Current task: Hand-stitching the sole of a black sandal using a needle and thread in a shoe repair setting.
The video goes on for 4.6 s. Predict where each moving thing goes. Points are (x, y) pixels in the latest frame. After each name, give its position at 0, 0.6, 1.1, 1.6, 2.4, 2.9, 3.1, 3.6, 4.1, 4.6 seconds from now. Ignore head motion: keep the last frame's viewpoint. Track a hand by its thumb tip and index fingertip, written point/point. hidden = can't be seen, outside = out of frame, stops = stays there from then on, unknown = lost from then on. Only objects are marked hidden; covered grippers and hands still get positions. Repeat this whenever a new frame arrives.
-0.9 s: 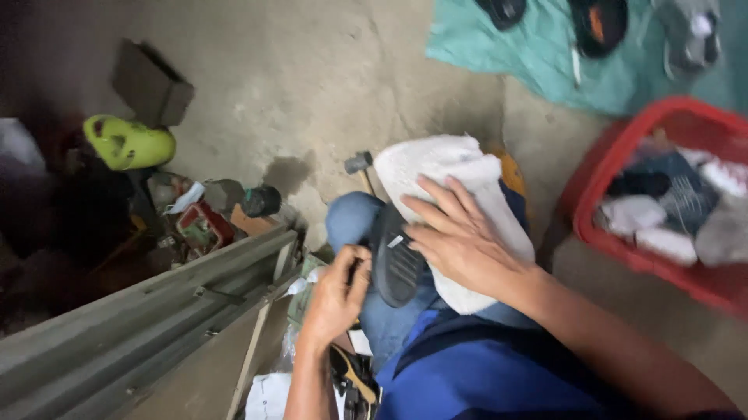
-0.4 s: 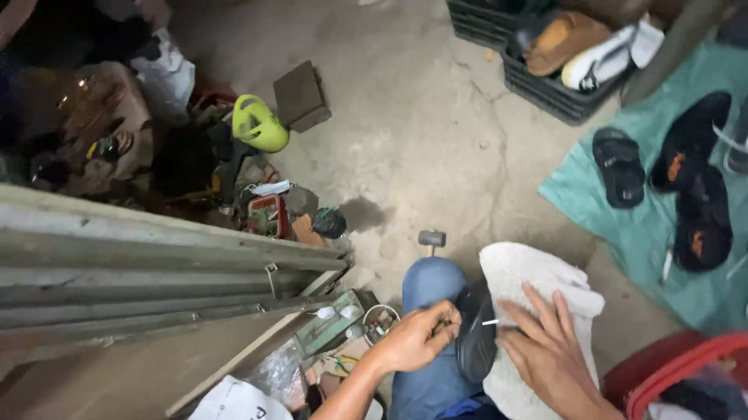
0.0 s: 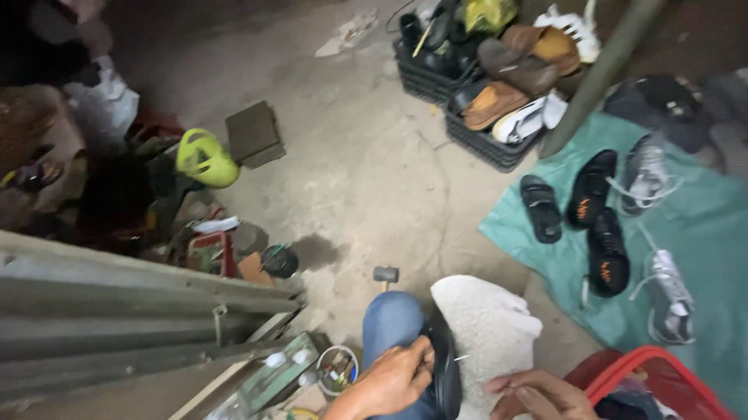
black sandal: (443, 364) (436, 358) (428, 360) (432, 361) (435, 370) (449, 361) (451, 362) stops
stitching awl needle: (421, 365) (418, 366) (403, 378) (396, 376) (382, 392) (386, 398) (409, 388) (422, 407) (411, 397) (430, 388)
black thread: hidden hidden hidden hidden (403, 387) (392, 383) (387, 381) (376, 378) (375, 376) (369, 379)
left hand: (426, 371)/(426, 365) (431, 381)/(427, 371) (426, 386)/(403, 375) (424, 388)/(383, 394) (387, 383)/(388, 417) (414, 392)/(415, 391) (424, 382)/(431, 372) (439, 408)/(444, 408) (440, 389)/(427, 401) (433, 382)/(441, 369)
right hand: (512, 386)/(497, 392) (477, 379)/(467, 351) (461, 398)/(453, 391) (468, 387)/(454, 374) outside (459, 409)/(476, 373) (460, 405)/(476, 374) (467, 401)/(478, 373) stops

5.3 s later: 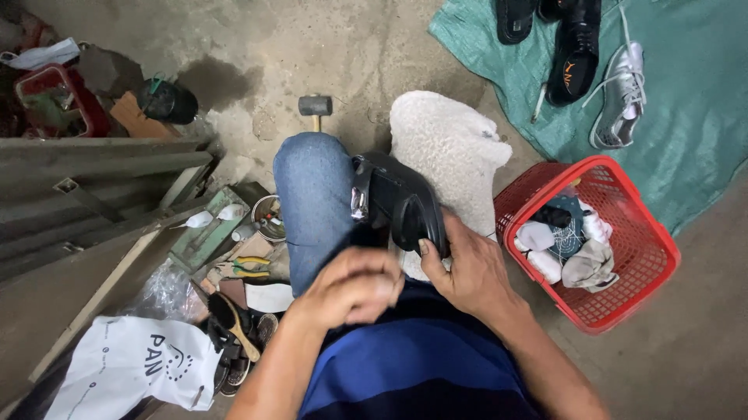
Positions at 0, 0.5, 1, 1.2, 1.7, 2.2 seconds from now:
black sandal: (404, 204) (396, 206) (387, 214) (387, 214) (405, 208) (409, 208)
stitching awl needle: hidden hidden (328, 261) (346, 266) (394, 278) (403, 269)
black thread: (311, 270) (316, 281) (411, 221) (411, 230) (324, 248) (324, 248)
left hand: (387, 290)/(392, 300) (111, 320)/(121, 335) (349, 257)/(338, 221) (366, 261)/(373, 244) (410, 266)/(420, 237) (419, 250)/(427, 235)
right hand: (426, 244)/(432, 219) (413, 261)/(437, 241) (544, 239)/(520, 267) (513, 272)/(520, 284) (421, 283)/(442, 228) (422, 261)/(441, 239)

